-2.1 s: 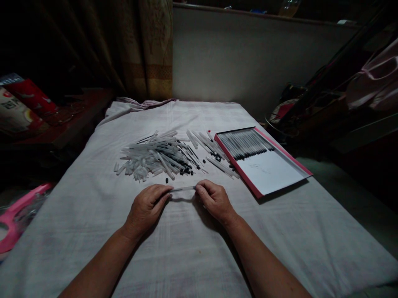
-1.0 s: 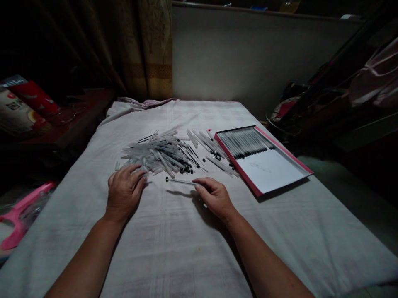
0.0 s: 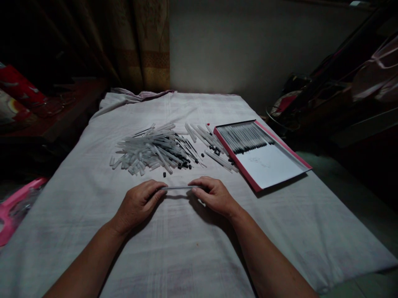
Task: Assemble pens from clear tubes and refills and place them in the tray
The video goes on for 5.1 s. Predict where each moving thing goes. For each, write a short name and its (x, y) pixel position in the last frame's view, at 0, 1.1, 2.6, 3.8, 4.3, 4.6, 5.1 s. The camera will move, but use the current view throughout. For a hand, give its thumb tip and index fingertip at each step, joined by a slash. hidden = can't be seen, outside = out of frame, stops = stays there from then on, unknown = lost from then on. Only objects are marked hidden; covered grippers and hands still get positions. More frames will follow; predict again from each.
clear pen with black end: (180, 188) (179, 187) (206, 141) hidden hidden hidden hidden
clear pen tube: hidden hidden hidden (213, 170) (213, 182) (219, 170) (231, 163)
left hand: (165, 193)/(167, 190) (165, 188)/(168, 184) (162, 180)/(164, 175) (159, 178)/(160, 178) (163, 177)/(164, 171) (183, 173)/(185, 168) (191, 155)/(191, 159)
right hand: (193, 189)/(187, 187) (191, 189)/(186, 193) (211, 150)/(209, 151) (211, 168)/(213, 155) (213, 168)/(211, 159) (220, 166)/(219, 157) (237, 154)/(228, 157)

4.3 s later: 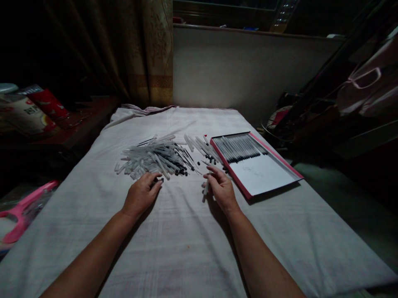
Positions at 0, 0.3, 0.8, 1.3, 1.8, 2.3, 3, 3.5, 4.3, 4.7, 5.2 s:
clear pen tube: (206, 187) (212, 176) (222, 170) (224, 171) (224, 171) (208, 181) (205, 182) (160, 175) (160, 188) (164, 191) (168, 193)
thin pen refill: hidden hidden hidden (192, 159) (174, 172) (170, 179) (184, 180) (160, 175) hidden hidden hidden
small black end plug: (198, 163) (198, 163) (198, 163) (198, 163) (198, 163) (198, 163) (198, 163) (198, 163) (197, 168) (188, 183) (184, 187)
left hand: (161, 181)/(163, 177) (180, 178)/(182, 174) (188, 162)/(189, 166) (190, 162)/(191, 165) (173, 174)/(173, 173) (172, 173)/(166, 177) (187, 183)/(184, 178) (156, 167)/(155, 171) (171, 189)/(174, 182) (174, 194)/(178, 186) (175, 196)/(180, 188)
right hand: (206, 174)/(206, 167) (212, 172)/(212, 165) (227, 162)/(221, 165) (225, 165)/(226, 157) (224, 163)/(214, 168) (202, 178)/(196, 178) (195, 180)/(198, 181) (201, 173)/(200, 176) (197, 169)/(195, 167) (188, 181)/(187, 179) (184, 189)/(186, 186)

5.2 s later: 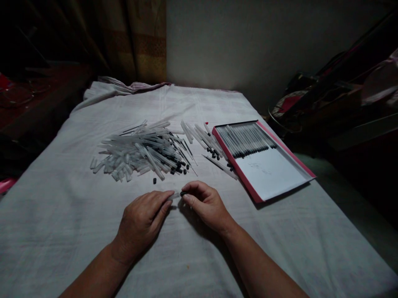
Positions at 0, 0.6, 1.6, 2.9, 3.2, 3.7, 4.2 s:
clear pen tube: (160, 200) (162, 202) (169, 197) (179, 189) stops
small black end plug: (182, 194) (181, 200) (188, 193) (200, 185) stops
left hand: (170, 204)/(176, 194) (172, 206)/(177, 198) (169, 203)/(171, 193) (162, 197)/(163, 195) stops
right hand: (182, 197)/(184, 192) (182, 198)/(180, 202) (190, 195)/(187, 193) (200, 184)/(199, 184) (200, 185)/(199, 185) (198, 184)/(199, 188) (196, 185)/(196, 183)

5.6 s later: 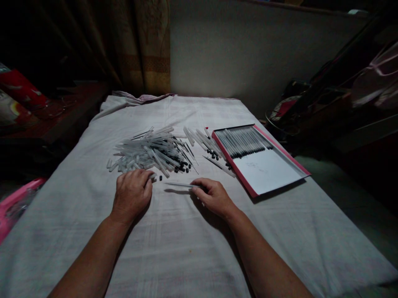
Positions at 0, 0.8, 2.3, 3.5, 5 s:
clear pen tube: (183, 185) (185, 182) (183, 183) (180, 189) (204, 140)
clear pen cap: (151, 178) (147, 175) (162, 186) (165, 188) hidden
left hand: (150, 180)/(153, 174) (154, 180)/(151, 172) (163, 188)/(161, 185) (170, 191)/(169, 189) (146, 170)/(147, 183)
right hand: (193, 189)/(188, 188) (195, 186)/(190, 184) (196, 186)/(191, 184) (191, 192)/(187, 196) (209, 146)/(206, 144)

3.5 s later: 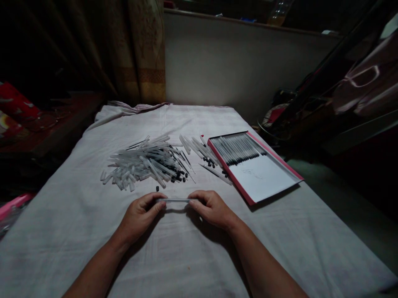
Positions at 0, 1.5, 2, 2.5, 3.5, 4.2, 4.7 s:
clear pen tube: (177, 200) (200, 148) hidden hidden hidden hidden hidden
clear pen tube: hidden hidden (168, 155) (181, 174) (164, 190) (149, 188) (154, 187)
left hand: (166, 203)/(166, 200) (141, 182)/(143, 195) unknown
right hand: (189, 203)/(184, 207) (205, 154)/(202, 152) (167, 156)/(168, 157) (193, 176)/(190, 177) (199, 179)/(198, 179) (212, 168)/(210, 169) (211, 166)/(210, 170)

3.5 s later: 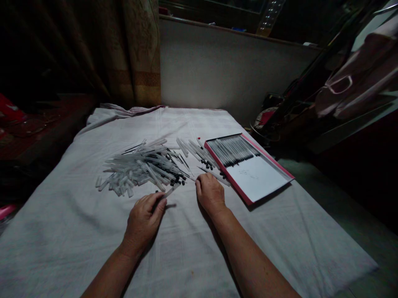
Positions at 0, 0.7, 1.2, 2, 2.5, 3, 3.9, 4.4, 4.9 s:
clear pen tube: (165, 195) (149, 193) (154, 192) (153, 194) (154, 195) (165, 196) stops
thin pen refill: (189, 175) (195, 172) (185, 180) (164, 190) (162, 191) (169, 196) stops
small black end plug: hidden (184, 183) (184, 183) (184, 183) (185, 182) (182, 192) stops
left hand: (165, 200)/(165, 196) (153, 196)/(155, 190) (152, 195)/(154, 190) (156, 198)/(158, 191) (157, 198)/(159, 192) (163, 202)/(164, 195) (165, 203)/(166, 198) stops
right hand: (198, 181)/(198, 182) (211, 171)/(210, 171) (211, 169)/(210, 173) (188, 189)/(183, 175) (185, 186)/(182, 183) (184, 193)/(178, 190) (185, 197)/(182, 192) (186, 197)/(183, 199) (185, 198)/(182, 192)

